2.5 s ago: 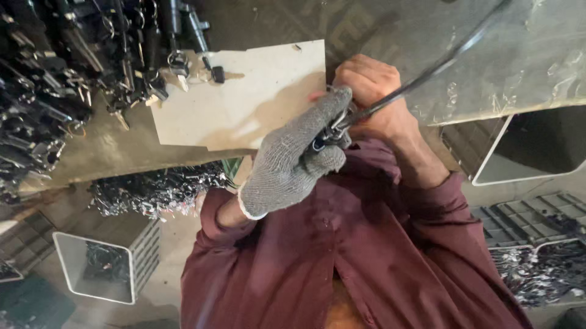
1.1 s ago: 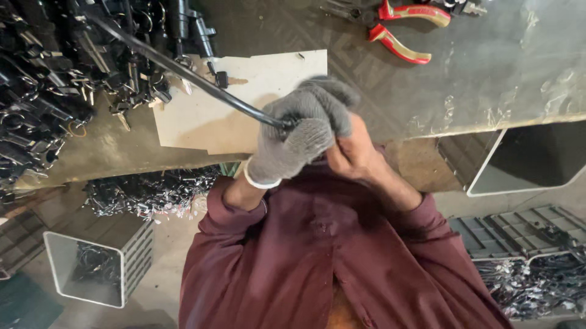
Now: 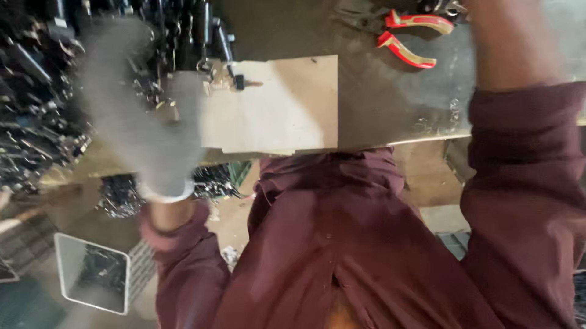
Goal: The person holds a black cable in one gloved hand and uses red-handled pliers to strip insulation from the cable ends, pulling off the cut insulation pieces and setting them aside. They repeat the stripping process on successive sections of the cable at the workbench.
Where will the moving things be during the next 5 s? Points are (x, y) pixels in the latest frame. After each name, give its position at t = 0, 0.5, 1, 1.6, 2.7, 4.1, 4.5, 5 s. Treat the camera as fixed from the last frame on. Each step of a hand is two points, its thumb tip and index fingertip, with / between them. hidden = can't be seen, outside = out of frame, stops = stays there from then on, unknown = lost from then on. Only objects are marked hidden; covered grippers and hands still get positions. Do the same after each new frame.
black cable with key switch: hidden hidden (327, 138) (256, 73) (252, 113) (297, 66) (279, 71) (301, 56)
left hand: (184, 77)/(138, 51) (348, 104)/(336, 71) (352, 125)/(369, 115) (318, 129)/(320, 93) (322, 112)/(312, 90) (328, 114)/(318, 90) (339, 134)/(344, 106) (332, 119)/(337, 88)

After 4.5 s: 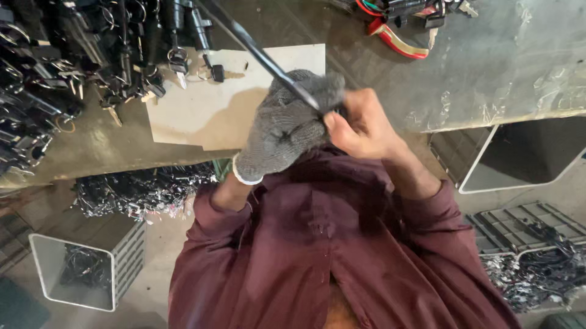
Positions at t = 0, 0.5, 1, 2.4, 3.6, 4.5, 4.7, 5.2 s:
red-handled needle-nose pliers: (377, 24) (377, 24) (382, 12) (342, 115) (344, 129) (349, 54) stops
black cable with key switch: (267, 62) (291, 46) (277, 59) (358, 63) (394, 119) hidden hidden hidden
black cable with key switch: hidden hidden hidden hidden hidden hidden (400, 56) (220, 163)
left hand: (331, 129)/(336, 100) (323, 113)/(327, 81) (278, 104)/(286, 83) (316, 133)/(293, 93) (316, 169)/(314, 104) (288, 89)/(256, 32) (372, 145)/(353, 57) (312, 122)/(330, 111)
right hand: (330, 124)/(325, 126) (329, 105)/(329, 79) (365, 39)/outside (331, 111)/(350, 99) (322, 120)/(334, 110) outside (412, 84)/(397, 85) (285, 183)/(273, 184)

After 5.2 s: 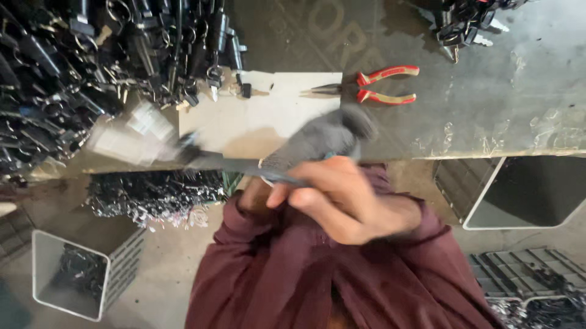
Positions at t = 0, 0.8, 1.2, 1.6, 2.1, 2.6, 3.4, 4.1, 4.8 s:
red-handled needle-nose pliers: (363, 88) (363, 88) (363, 88) (363, 88) (363, 88) (363, 88) (363, 88) (390, 123) (356, 133)
black cable with key switch: (247, 168) (441, 225) (350, 89) (250, 110) (292, 90) (353, 82) (336, 67) (388, 90) (371, 89)
left hand: (328, 141)/(345, 134) (412, 243)/(420, 236) (334, 120)/(348, 105) (336, 132)/(332, 110) (344, 138)/(337, 115) (348, 142)/(349, 101) (340, 126)/(345, 101) (332, 153)/(346, 123) (340, 160)/(322, 108)
right hand: (305, 188)/(294, 188) (527, 266)/(498, 230) (493, 94)/(473, 56) (351, 138)/(352, 110) (349, 142)/(352, 114) (351, 138)/(343, 137) (355, 122)/(358, 95) (366, 126)/(369, 111) (352, 136)/(361, 117)

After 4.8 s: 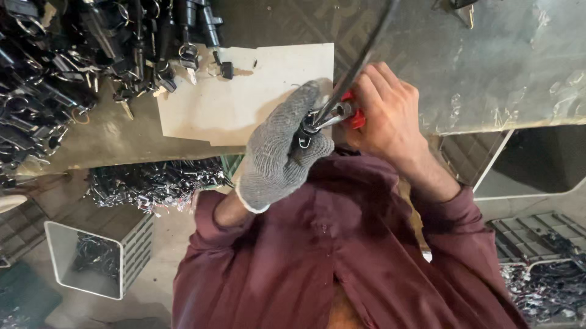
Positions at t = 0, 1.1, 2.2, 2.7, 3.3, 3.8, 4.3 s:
red-handled needle-nose pliers: (348, 111) (354, 128) (354, 126) (350, 63) (352, 56) stops
black cable with key switch: (362, 59) (405, 119) (410, 139) hidden hidden hidden hidden
black cable with key switch: hidden hidden hidden hidden (515, 12) (304, 156) (351, 129)
left hand: (331, 142)/(307, 86) (336, 168)/(340, 111) (322, 149)/(350, 107) (50, 57)/outside (397, 121)/(389, 59) (311, 123)/(314, 107) (355, 157)/(351, 132)
right hand: (345, 113)/(354, 92) (313, 115)/(343, 105) (321, 113)/(341, 101) (358, 59)/(385, 15) (577, 14)/(507, 13) (326, 163)/(309, 144) (361, 159)/(375, 140)

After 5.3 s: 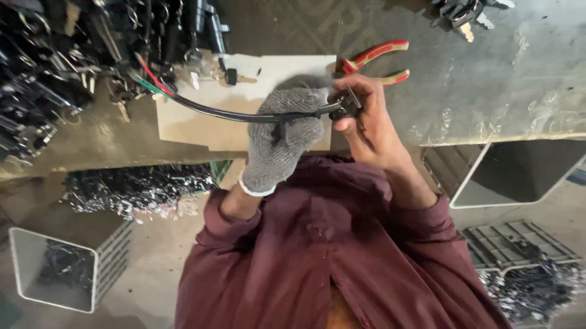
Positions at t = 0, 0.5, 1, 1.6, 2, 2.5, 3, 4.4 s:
red-handled needle-nose pliers: (351, 70) (351, 70) (351, 70) (351, 70) (351, 70) (351, 70) (398, 95) (348, 131)
black cable with key switch: (252, 117) (235, 98) (262, 68) (296, 64) (248, 134) (267, 44) (356, 75) (376, 77)
left hand: (321, 119)/(307, 87) (337, 134)/(323, 100) (330, 122)/(316, 87) (330, 128)/(328, 101) (335, 161)/(343, 142) (293, 109)/(296, 77) (309, 138)/(323, 108) (314, 139)/(308, 107)
right hand: (340, 120)/(345, 85) (335, 127)/(334, 97) (329, 122)/(333, 92) (337, 121)/(325, 120) (341, 156)/(315, 124) (315, 128)/(333, 73) (355, 110)/(356, 95) (329, 122)/(350, 115)

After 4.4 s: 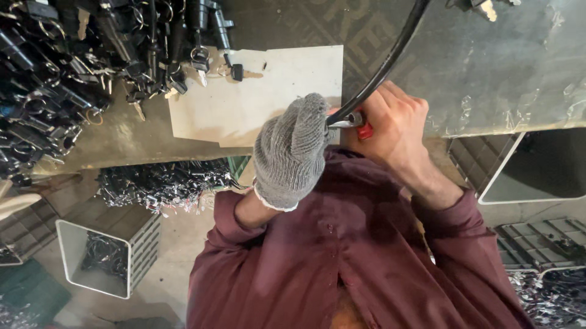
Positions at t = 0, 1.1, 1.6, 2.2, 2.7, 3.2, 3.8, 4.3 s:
red-handled needle-nose pliers: (358, 122) (351, 68) (351, 56) stops
black cable with key switch: (386, 64) (127, 79) hidden hidden hidden hidden hidden hidden
black cable with key switch: hidden hidden hidden (323, 149) (287, 108) (426, 206) (318, 110) (249, 112)
left hand: (323, 131)/(314, 99) (177, 89)/(143, 54) (344, 111)/(335, 63) (328, 134)/(336, 137) (319, 161)/(327, 143) (390, 221)/(397, 215) (329, 141)/(336, 112) (338, 153)/(321, 121)
right hand: (339, 114)/(361, 106) (340, 100)/(365, 47) outside (389, 171)/(358, 176) (322, 150)/(323, 133) (546, 222)/(502, 207) (352, 133)/(340, 116) (356, 131)/(352, 114)

